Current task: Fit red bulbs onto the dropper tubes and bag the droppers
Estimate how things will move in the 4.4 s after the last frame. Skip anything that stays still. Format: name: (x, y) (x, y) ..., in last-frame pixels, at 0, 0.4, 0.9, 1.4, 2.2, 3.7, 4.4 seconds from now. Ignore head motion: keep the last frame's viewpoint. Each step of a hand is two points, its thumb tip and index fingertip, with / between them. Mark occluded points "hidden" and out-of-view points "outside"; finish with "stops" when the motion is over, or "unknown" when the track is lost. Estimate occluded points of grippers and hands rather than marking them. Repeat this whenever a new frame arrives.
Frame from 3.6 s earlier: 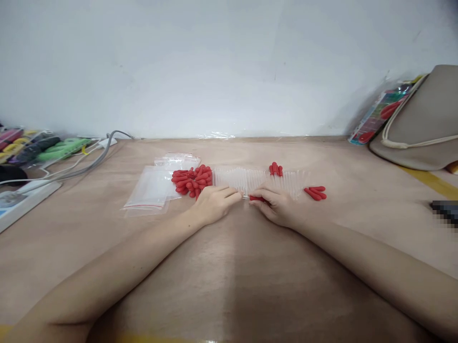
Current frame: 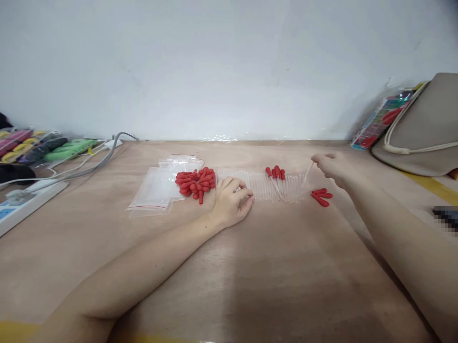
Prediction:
red rubber bulb: (321, 191) (321, 191) (322, 188) (303, 173) (257, 192) (261, 202) (287, 154)
clear dropper tube: (307, 174) (254, 187) (239, 188) (239, 190) (240, 194) (244, 199) (281, 176)
left hand: (253, 196)/(252, 196) (256, 192)/(263, 184) (235, 194)/(242, 189) (238, 194)/(243, 188) (239, 195)/(240, 197) (241, 203)/(244, 199) (243, 198)/(245, 191)
right hand: (309, 157)/(311, 165) (255, 177)/(256, 182) (319, 191)/(319, 189) (304, 179)/(301, 176) (254, 195)/(252, 195) (255, 205)/(255, 204) (280, 155)/(282, 150)

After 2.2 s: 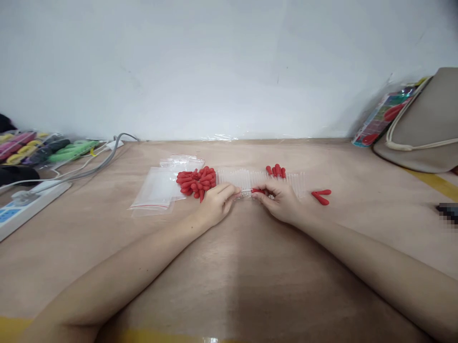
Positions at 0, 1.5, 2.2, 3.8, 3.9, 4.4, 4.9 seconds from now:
red rubber bulb: (258, 191) (261, 200) (287, 152) (272, 167) stops
clear dropper tube: (240, 192) (244, 198) (281, 174) (277, 184) hidden hidden hidden
red rubber bulb: (323, 192) (323, 192) (323, 192) (323, 192) (323, 192) (323, 191) (299, 168)
clear dropper tube: hidden hidden hidden hidden (255, 185) (244, 187) (243, 188)
left hand: (239, 194)/(241, 196) (242, 201)/(245, 198) (243, 197)/(246, 190) (244, 195)/(246, 195) (246, 193)/(251, 186) (238, 189)/(243, 187) (240, 191)/(243, 188)
right hand: (255, 194)/(252, 194) (256, 203)/(256, 203) (280, 153)/(282, 148) unknown

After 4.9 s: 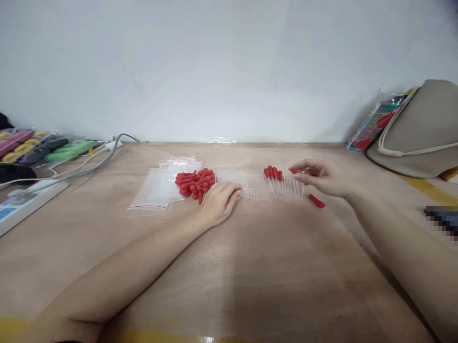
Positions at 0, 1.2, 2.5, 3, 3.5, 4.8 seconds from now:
red rubber bulb: (296, 171) (260, 197) (287, 167) (279, 172) stops
clear dropper tube: (241, 191) (242, 196) (286, 185) (283, 189) stops
red rubber bulb: (317, 201) (317, 201) (317, 201) (317, 201) (317, 201) (306, 187)
left hand: (238, 193)/(242, 190) (234, 197)/(245, 197) (244, 198)/(248, 189) (245, 199)/(248, 194) (246, 200)/(247, 196) (239, 194)/(242, 192)
right hand: (294, 178)/(291, 174) (256, 200)/(254, 199) (280, 165)/(282, 163) (296, 171)/(304, 173) unknown

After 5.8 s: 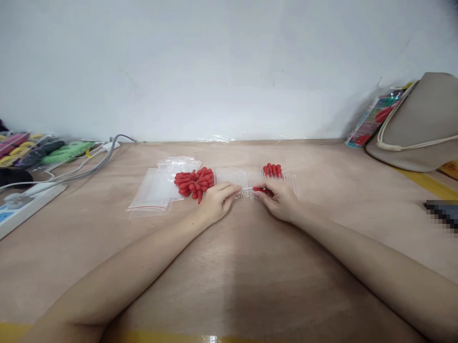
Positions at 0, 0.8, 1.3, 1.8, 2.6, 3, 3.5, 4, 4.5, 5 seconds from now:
red rubber bulb: (260, 190) (260, 200) (257, 200) (258, 192) (280, 159) (275, 164) stops
clear dropper tube: (242, 190) (242, 199) (242, 199) (243, 193) (277, 179) stops
red rubber bulb: hidden hidden hidden hidden hidden hidden hidden (210, 175) (208, 165) (235, 189)
left hand: (238, 193)/(244, 191) (231, 199)/(246, 199) (240, 200)/(247, 199) (244, 199)/(250, 195) (244, 197)/(248, 196) (244, 197)/(247, 196) (211, 172)/(212, 175) (211, 177)/(210, 184) (213, 164)/(216, 162) (243, 193)/(237, 193)
right hand: (257, 193)/(254, 193) (256, 202)/(253, 202) (251, 203)/(252, 203) (253, 197)/(252, 194) (270, 161)/(273, 161) (273, 158)/(282, 157) (293, 182)/(308, 185) (292, 185)/(300, 185) stops

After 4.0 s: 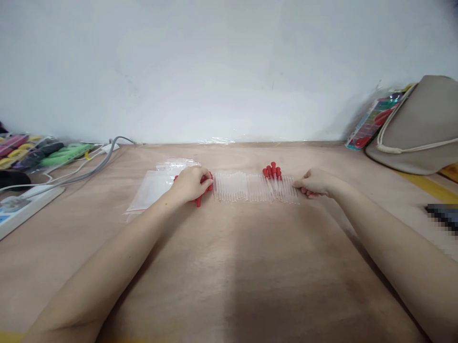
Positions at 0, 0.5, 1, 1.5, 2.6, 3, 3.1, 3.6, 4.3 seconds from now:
red rubber bulb: (209, 177) (207, 168) (234, 192) (234, 190) (238, 203) (240, 204) (240, 203) (293, 165) (293, 174)
clear dropper tube: hidden (296, 190) (296, 190) (275, 180) (252, 201) (254, 205) (254, 203) (302, 179) (297, 190)
left hand: (210, 180)/(209, 187) (212, 167)/(215, 165) (242, 196)/(236, 196) (235, 191)/(240, 191) (242, 204)/(243, 203) (244, 208)/(245, 206) (243, 206)/(245, 204) (241, 205)/(245, 193) (237, 202)/(239, 197)
right hand: (291, 187)/(300, 188) (293, 188)/(299, 187) (293, 185)/(299, 186) (274, 174)/(270, 174) (257, 202)/(253, 204) (254, 204)/(253, 207) (253, 203)/(252, 206) (293, 174)/(296, 178) (291, 188)/(295, 186)

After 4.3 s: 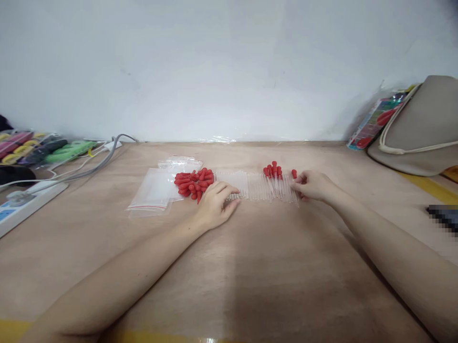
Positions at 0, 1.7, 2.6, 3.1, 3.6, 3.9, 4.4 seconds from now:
red rubber bulb: hidden hidden (234, 198) (236, 204) (237, 205) (236, 203) (295, 168)
clear dropper tube: hidden (298, 162) (251, 199) (251, 203) (250, 204) (249, 202) (306, 181)
right hand: (292, 187)/(296, 185) (295, 164)/(293, 169) (255, 202)/(253, 204) (253, 203)/(253, 207) (250, 203)/(254, 212) (249, 202)/(252, 211) (298, 172)/(308, 181)

